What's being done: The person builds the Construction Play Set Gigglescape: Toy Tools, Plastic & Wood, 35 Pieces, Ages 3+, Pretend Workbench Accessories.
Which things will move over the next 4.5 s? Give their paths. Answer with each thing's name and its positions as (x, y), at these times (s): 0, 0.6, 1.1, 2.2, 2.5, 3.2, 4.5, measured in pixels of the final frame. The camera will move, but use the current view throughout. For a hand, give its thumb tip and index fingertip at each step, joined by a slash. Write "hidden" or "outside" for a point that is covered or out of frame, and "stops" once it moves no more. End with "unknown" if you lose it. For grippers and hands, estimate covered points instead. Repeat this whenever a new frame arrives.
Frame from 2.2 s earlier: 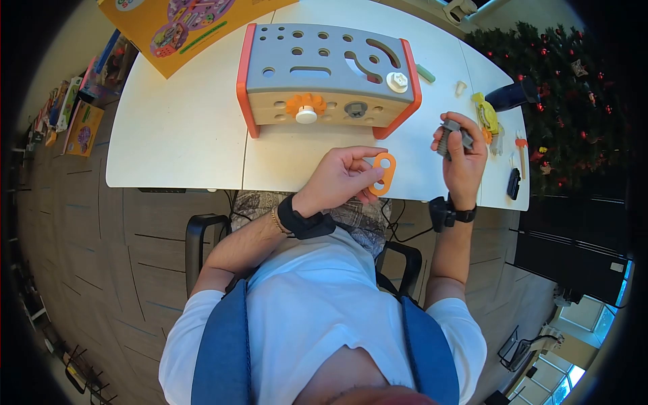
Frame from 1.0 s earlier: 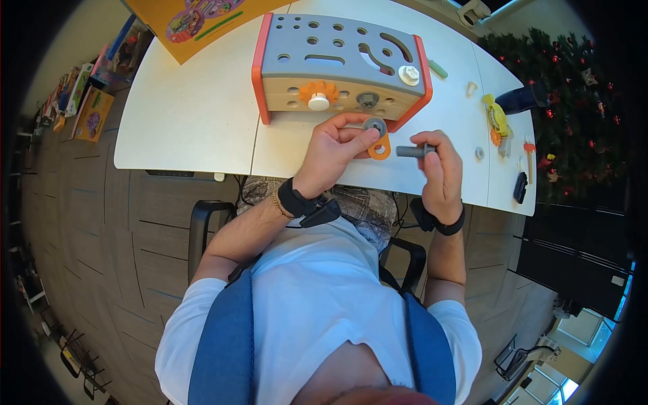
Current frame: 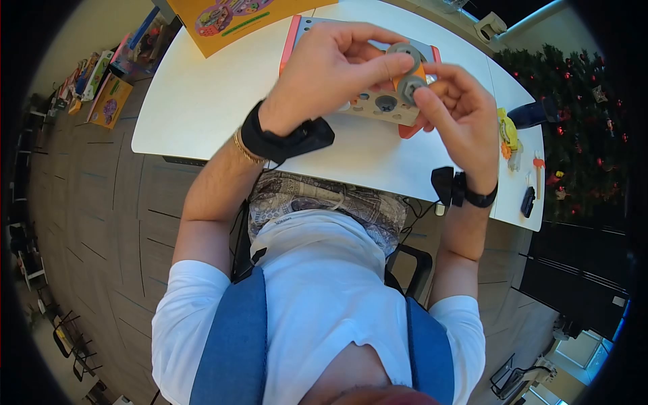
orange two-hole link plate: (410, 75) (365, 35) (364, 38) (360, 46) stops
gray toy bolt: (402, 58) (368, 20) stops
gray toy bolt: (412, 90) (368, 30) (366, 34) stops
left hand: (406, 64)/(403, 45) (373, 14)/(366, 16) (374, 15)/(369, 19) outside outside outside (386, 0)/outside
right hand: (416, 93)/(415, 72) (369, 23)/(374, 18) (371, 24)/(378, 21) outside outside outside outside

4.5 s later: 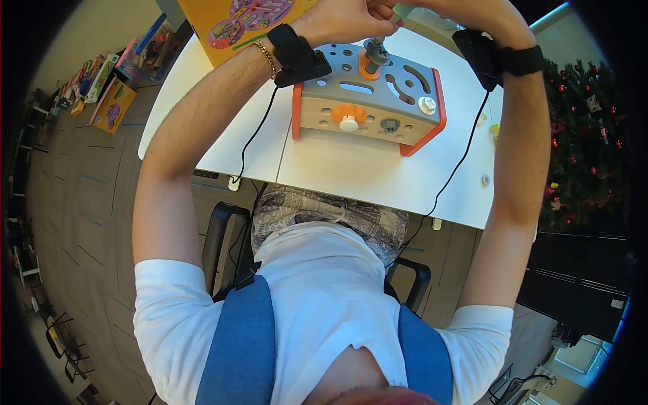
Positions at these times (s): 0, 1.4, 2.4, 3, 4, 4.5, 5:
green-handled toy screwdriver: (390, 17) (392, 20) (397, 20) (398, 20) (401, 22) (400, 26) (396, 29)
left hand: (393, 25)/(391, 23) (410, 14)/outside (408, 21)/outside (422, 15)/outside (415, 23)/outside (413, 24)/outside (413, 28)/outside
right hand: outside (405, 1)/outside outside outside outside outside outside

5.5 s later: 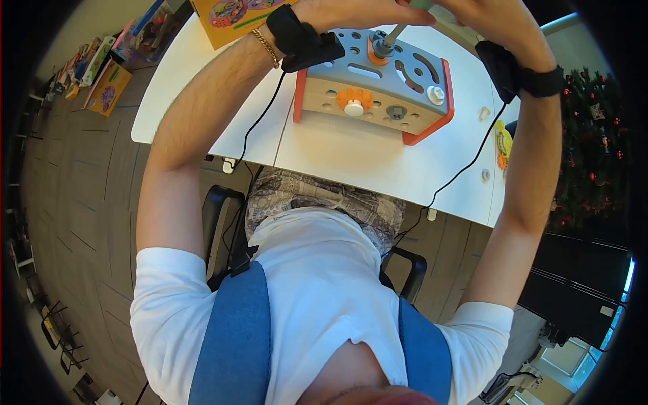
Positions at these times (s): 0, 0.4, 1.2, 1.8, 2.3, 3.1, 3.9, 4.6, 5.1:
wooden toy workbench: (373, 81) (373, 81) (373, 81) (373, 81) (373, 81) (373, 81) (373, 81) (374, 80) (382, 49)
green-handled toy screwdriver: (407, 17) outside (494, 16) hidden (473, 118) (481, 143) stops
yellow and gray toy saw: (503, 139) (503, 139) (503, 139) (503, 139) (503, 139) (543, 150) (359, 15) (458, 29) (458, 29)
left hand: (430, 17)/outside (429, 20)/outside (424, 15)/outside (357, 71)/(364, 5) (335, 64)/(321, 21) (330, 62)/(319, 15) (332, 58)/(322, 11) (318, 57)/(312, 13) (288, 32)/(303, 19)
right hand: outside outside outside (432, 5)/(438, 6) (466, 92)/(468, 94) (523, 156)/(523, 154) (334, 16)/outside (373, 129)/(424, 95) (497, 134)/(481, 100)

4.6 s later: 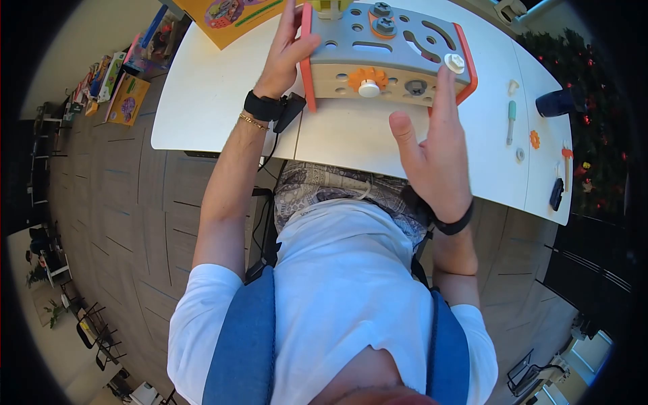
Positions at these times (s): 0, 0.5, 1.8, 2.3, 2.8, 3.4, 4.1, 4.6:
wooden toy workbench: (387, 59) (390, 25) (390, 25) (390, 25) (390, 25) (390, 25) (390, 25) (393, 17)
orange toy gear: (535, 140) (535, 140) (451, 122) (389, 108) (400, 88) (401, 88) (376, 42) (370, 30)
white toy bolt: (513, 87) (513, 87) (513, 87) (506, 80) (499, 73) (404, 105) (374, 47) (370, 33)
left hand: (318, 42)/outside (279, 22)/(297, 6) (436, 109)/(437, 104) (381, 95)/(382, 90) (386, 85)/(384, 73) (390, 99)/(386, 80) (341, 41)/outside (334, 30)/(385, 33)
right hand: (384, 114)/(440, 70) (528, 110)/(506, 72) (445, 127)/(469, 99) (510, 77)/(520, 82) (494, 72)/(498, 60) (398, 119)/(404, 97) (373, 52)/(379, 37) (385, 48)/(409, 59)

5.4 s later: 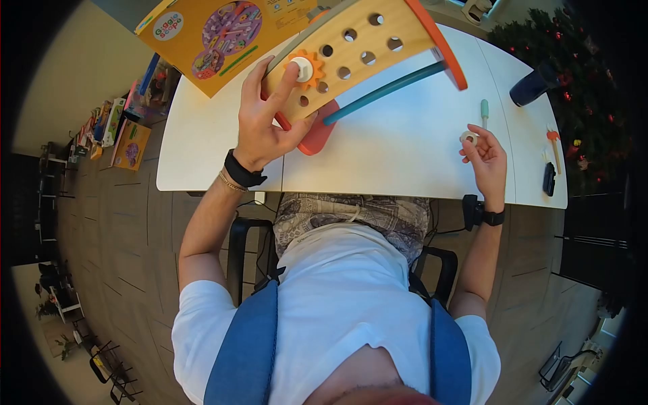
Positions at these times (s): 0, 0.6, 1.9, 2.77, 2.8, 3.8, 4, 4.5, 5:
wooden toy workbench: (359, 61) (352, 65) (384, 73) (390, 70) (389, 70) (403, 76) (405, 76) (416, 83) (431, 94)
orange toy gear: (306, 69) (287, 65) (316, 78) (318, 79) (317, 79) (326, 85) (324, 82) (331, 88) (348, 110)
white toy bolt: (301, 70) (279, 65) (306, 75) (308, 76) (307, 76) (315, 81) (312, 80) (320, 83) (341, 107)
gray toy nut: (469, 140) (364, 81) (341, 80) (341, 81) (340, 81) (346, 85) (347, 86) hidden hidden
left hand: (307, 112)/(301, 63) (310, 107)/(274, 56) (329, 123)/(299, 68) (331, 127)/(302, 69) (330, 126)/(301, 68) (335, 143)/(307, 72) (337, 144)/(305, 70) (341, 149)/(312, 72) (350, 180)/(326, 89)
right hand: (465, 141)/(466, 127) (374, 73)/(366, 72) (351, 82)/(349, 68) (349, 68)/(347, 78) (350, 69)/(346, 78) (354, 62)/(355, 120) (380, 30)/(347, 80) (351, 76)/(353, 109) (375, 110)/(383, 121)

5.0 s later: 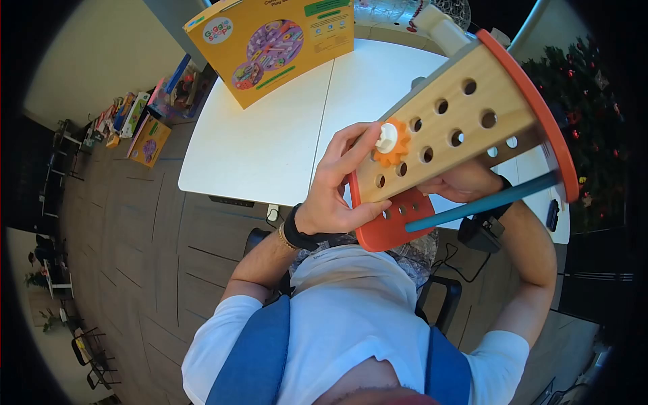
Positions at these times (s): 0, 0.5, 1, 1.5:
wooden toy workbench: (461, 137) (429, 148) (394, 132) (387, 113)
orange toy gear: (391, 142) (367, 140) stops
white toy bolt: (386, 139) (367, 143) stops
left hand: (383, 203)/(375, 121) (347, 194)/(358, 157) (338, 149)/(365, 139) (320, 100)/(317, 69)
right hand: (411, 144)/(417, 154) (537, 168)/(511, 132) (446, 182)/(443, 144) (429, 172)/(441, 157)

